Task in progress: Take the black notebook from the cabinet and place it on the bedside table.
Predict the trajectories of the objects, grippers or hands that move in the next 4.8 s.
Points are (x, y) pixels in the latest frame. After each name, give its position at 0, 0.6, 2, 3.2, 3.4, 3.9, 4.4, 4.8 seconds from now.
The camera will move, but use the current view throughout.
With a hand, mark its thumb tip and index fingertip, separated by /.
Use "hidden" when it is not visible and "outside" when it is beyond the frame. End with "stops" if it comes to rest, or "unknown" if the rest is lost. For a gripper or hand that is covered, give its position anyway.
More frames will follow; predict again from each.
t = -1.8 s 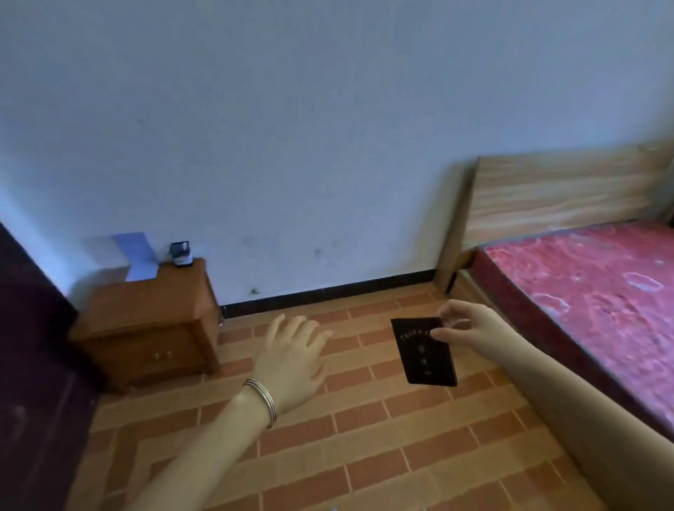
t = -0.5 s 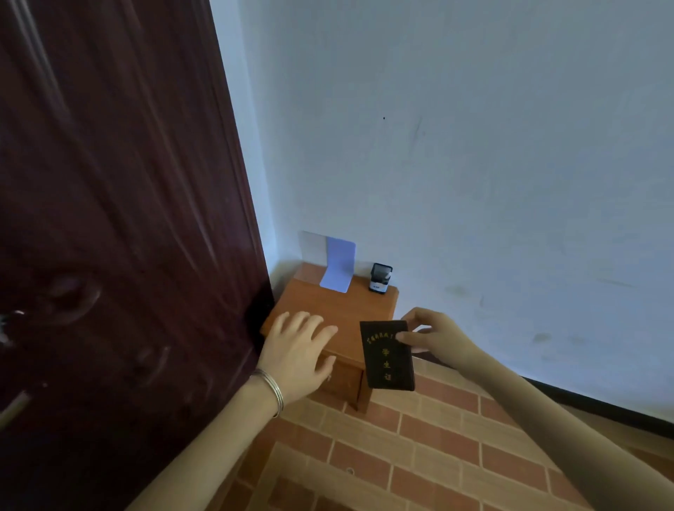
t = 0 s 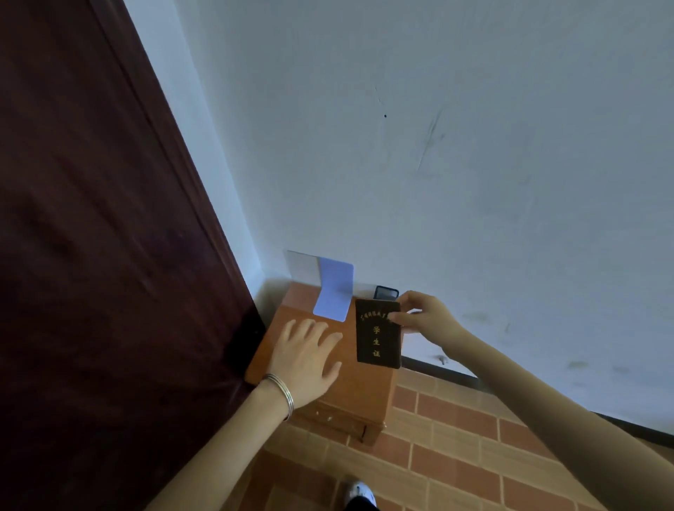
black notebook with gold lettering: (378, 333) (372, 297) (354, 328) (358, 306) stops
left hand: (337, 365)/(331, 349) (348, 309)/(351, 293) (337, 325)/(341, 310) (338, 325)/(340, 308) (339, 324)/(340, 308) (339, 324)/(341, 308) (343, 320)/(346, 308) (343, 319)/(346, 307)
right hand: (391, 315)/(394, 312) (380, 286)/(383, 283) (350, 347)/(352, 334) (354, 321)/(355, 307) (353, 323)/(355, 307) (355, 322)/(354, 308) (385, 322)/(394, 313) (378, 315)/(385, 309)

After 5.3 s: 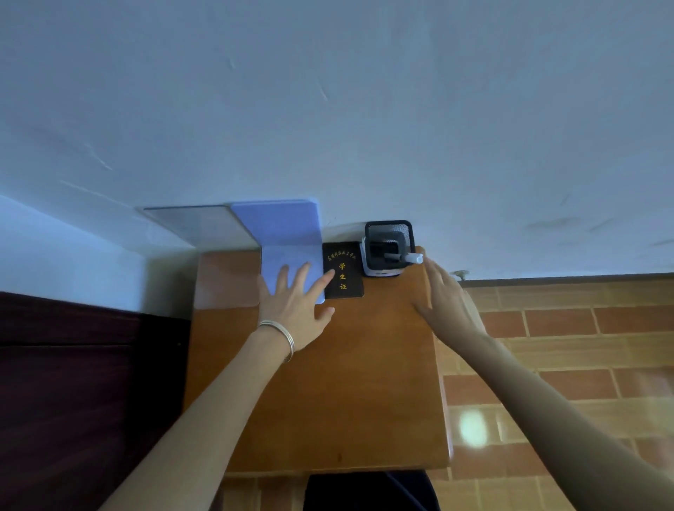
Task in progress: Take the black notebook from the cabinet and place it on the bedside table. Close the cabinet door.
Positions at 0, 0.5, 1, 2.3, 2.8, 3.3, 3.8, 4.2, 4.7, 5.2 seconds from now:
left hand: (332, 301)/(330, 263) (563, 289)/(520, 221) unknown
right hand: (414, 296)/(429, 252) (668, 330)/outside unknown

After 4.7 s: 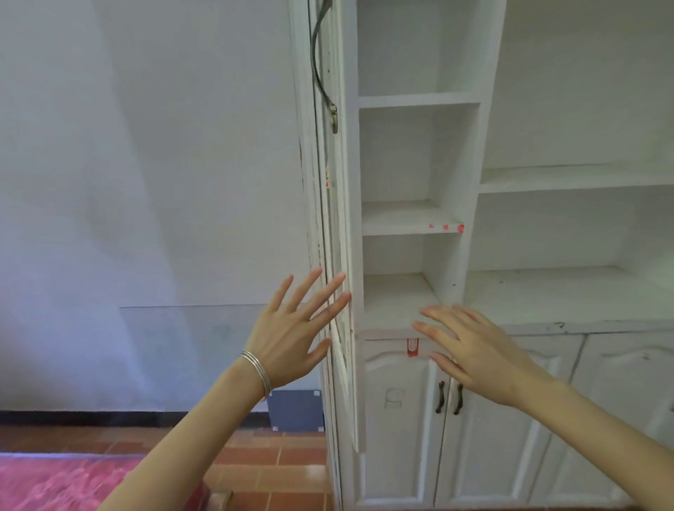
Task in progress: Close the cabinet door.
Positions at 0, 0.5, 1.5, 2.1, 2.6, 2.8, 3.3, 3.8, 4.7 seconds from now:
white glass cabinet door with flower and torn stickers: (337, 200) (401, 184) (401, 174) (394, 176) (436, 223) (436, 223) hidden hidden hidden
left hand: (331, 338)/(346, 289) (415, 312)/(446, 270) (455, 262)/(471, 229) (464, 245)/(473, 216) (568, 291)/(563, 285) (639, 311)/(635, 305) outside outside outside
right hand: (431, 343)/(421, 325) (526, 334)/(509, 309) (543, 266)/(531, 252) (518, 257)/(510, 244) (629, 300)/(628, 290) outside outside outside outside

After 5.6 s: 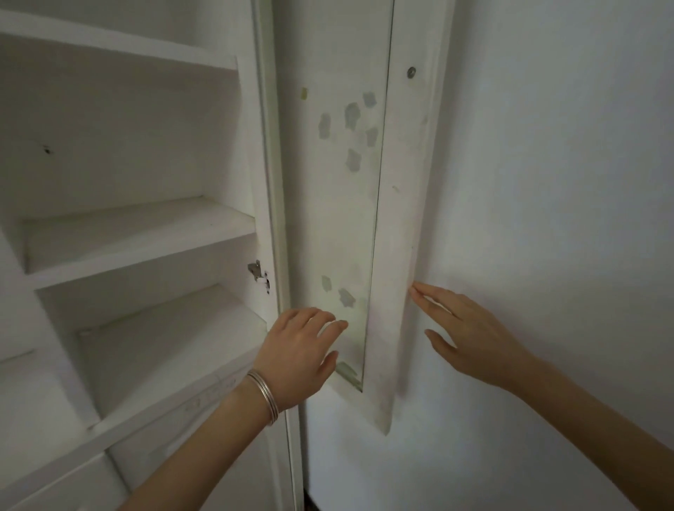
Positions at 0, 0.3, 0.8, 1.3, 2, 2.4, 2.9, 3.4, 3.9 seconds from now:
white glass cabinet door with cartoon stickers: (348, 195) (338, 202) (246, 215) (169, 191) (170, 176) (166, 177) (177, 195) (178, 197) (175, 186)
left hand: (333, 352)/(338, 332) (292, 369)/(303, 345) (115, 432)/(145, 394) outside outside outside outside outside outside
right hand: (431, 332)/(416, 289) (413, 341)/(394, 301) (263, 365)/(227, 334) (104, 331)/(53, 288) (107, 299)/(27, 258) (91, 287)/(19, 261) (57, 321)/(20, 257) (70, 302)/(27, 253) (71, 310)/(29, 253)

